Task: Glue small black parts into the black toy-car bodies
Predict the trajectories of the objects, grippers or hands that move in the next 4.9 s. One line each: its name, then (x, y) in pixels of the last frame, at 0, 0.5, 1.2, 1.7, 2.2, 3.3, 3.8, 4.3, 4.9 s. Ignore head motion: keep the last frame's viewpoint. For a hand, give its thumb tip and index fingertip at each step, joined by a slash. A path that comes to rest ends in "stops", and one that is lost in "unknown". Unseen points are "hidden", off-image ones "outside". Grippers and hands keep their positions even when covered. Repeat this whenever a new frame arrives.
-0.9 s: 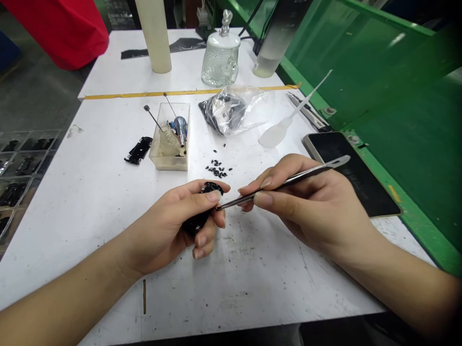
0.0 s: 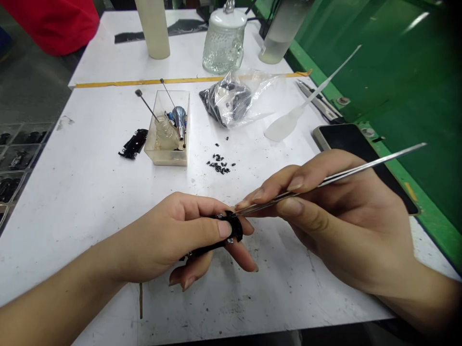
metal tweezers: (326, 181) (322, 181) (325, 182) (320, 182) (310, 178) (283, 167) stops
black toy-car body: (215, 236) (212, 237) (211, 239) (213, 239) (210, 237) (201, 223) (194, 214) (197, 215) (200, 218)
left hand: (234, 224)/(252, 236) (229, 222)/(251, 237) (226, 218)/(248, 239) (232, 207)/(246, 237) (230, 210)/(244, 239) (218, 199)/(234, 218) (210, 184)/(231, 202) (213, 187)/(230, 207) (213, 187)/(234, 208)
right hand: (278, 200)/(305, 194) (278, 200)/(302, 196) (274, 201)/(296, 197) (268, 204)/(294, 199) unknown

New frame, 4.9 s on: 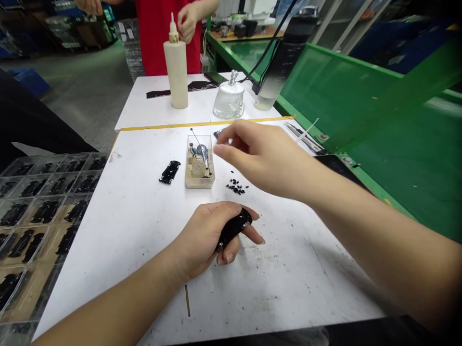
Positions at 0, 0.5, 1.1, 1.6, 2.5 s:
black toy-car body: (233, 228) (237, 230) (241, 231) (242, 237) (245, 240)
left hand: (241, 205)/(259, 220) (232, 199)/(247, 196) (237, 205)/(251, 201) (241, 206)/(258, 207) (237, 210)/(248, 203)
right hand: (214, 150)/(222, 154) (252, 207)/(259, 228) (251, 206)/(260, 229) (257, 212)/(249, 211) (256, 232)/(248, 230)

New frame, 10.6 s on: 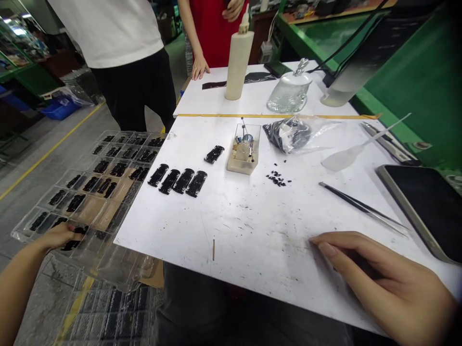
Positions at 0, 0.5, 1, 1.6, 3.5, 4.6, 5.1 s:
black toy-car body: hidden (72, 240) (202, 198) (222, 188) (213, 183) stops
black toy-car body: hidden (78, 234) (213, 194) (246, 193) (228, 184) stops
black toy-car body: hidden hidden hidden hidden (97, 173) (160, 213) (160, 213)
black toy-car body: hidden hidden hidden hidden (111, 174) (173, 216) (173, 216)

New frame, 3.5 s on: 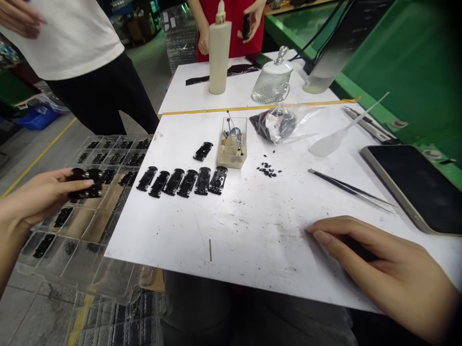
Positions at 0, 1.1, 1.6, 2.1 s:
black toy-car body: (78, 184) (150, 218) stops
black toy-car body: (94, 183) (164, 220) stops

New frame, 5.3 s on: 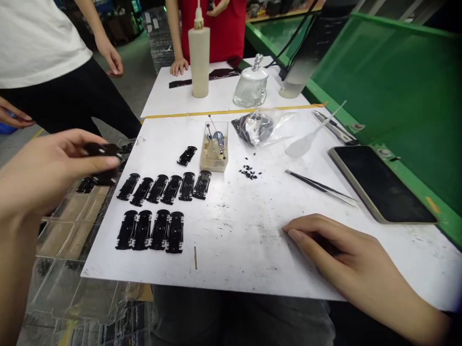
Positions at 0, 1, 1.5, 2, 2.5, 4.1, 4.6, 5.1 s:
white long-nozzle glue bottle: (300, 146) (300, 146) (300, 146) (300, 146) hidden (402, 219) (401, 217) (411, 218)
black toy-car body: (94, 161) (200, 229) (188, 224) stops
black toy-car body: (108, 164) (215, 234) (313, 227) (306, 232) (283, 233) (277, 237) stops
left hand: (141, 161)/(132, 154) (202, 243)/(212, 215) (229, 229)/(234, 199) (343, 249)/(319, 244) (300, 235)/(303, 252) (294, 239)/(295, 262) (292, 242)/(295, 263) (294, 238)/(296, 259)
right hand: (293, 235)/(286, 233) (202, 250)/(212, 200) (298, 253)/(328, 198) (306, 152)/(326, 132) unknown

